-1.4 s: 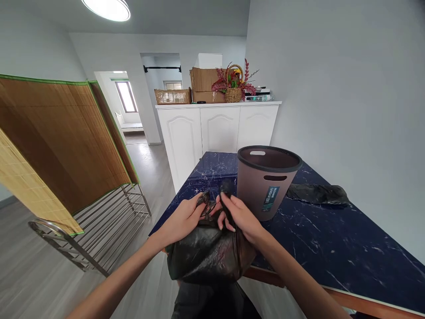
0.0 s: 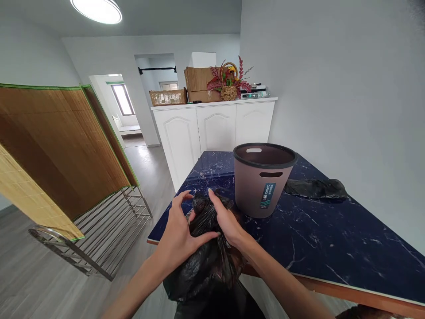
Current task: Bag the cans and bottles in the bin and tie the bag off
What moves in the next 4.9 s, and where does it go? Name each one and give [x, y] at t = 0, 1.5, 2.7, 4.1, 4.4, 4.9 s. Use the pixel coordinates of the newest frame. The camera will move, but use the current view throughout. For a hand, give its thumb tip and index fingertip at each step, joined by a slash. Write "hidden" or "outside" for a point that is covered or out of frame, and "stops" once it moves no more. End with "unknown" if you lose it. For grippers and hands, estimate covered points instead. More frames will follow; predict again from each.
filled black trash bag: [207, 259] [203, 253] [196, 247] hidden [364, 218] [359, 221]
left hand: [214, 231]/[191, 194] [192, 202]/[204, 208] [187, 195]/[181, 201] [183, 205]/[187, 216] [185, 204]/[188, 216] [192, 205]/[191, 214]

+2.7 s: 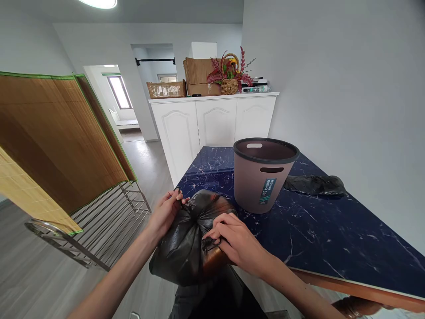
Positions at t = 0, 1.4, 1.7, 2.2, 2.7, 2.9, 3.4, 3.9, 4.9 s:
filled black trash bag: [194, 241] hidden [361, 214] [362, 221] stops
empty black trash bag: [315, 185] [315, 185] [315, 185] [315, 185] [315, 185] [315, 185] [315, 185] [315, 185] [292, 181]
left hand: [185, 190]/[179, 196] [181, 200]/[185, 211] [183, 199]/[186, 210] [191, 200]/[189, 209] [210, 183]/[208, 188] [209, 178]/[206, 182] [208, 182]/[206, 185] stops

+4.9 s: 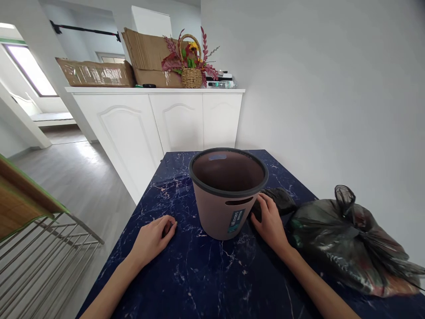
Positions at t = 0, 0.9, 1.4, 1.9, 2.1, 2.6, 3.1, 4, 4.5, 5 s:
empty black trash bag: [276, 202] [256, 217] [283, 270] outside outside outside outside hidden hidden hidden
left hand: [176, 225]/[175, 228] [182, 236]/[181, 240] [210, 276]/[211, 276] [214, 312]/outside [165, 317]/[160, 317] outside/[95, 298] outside unknown
right hand: [253, 211]/[253, 196] [262, 205]/[260, 209] [292, 240]/[282, 237] unknown

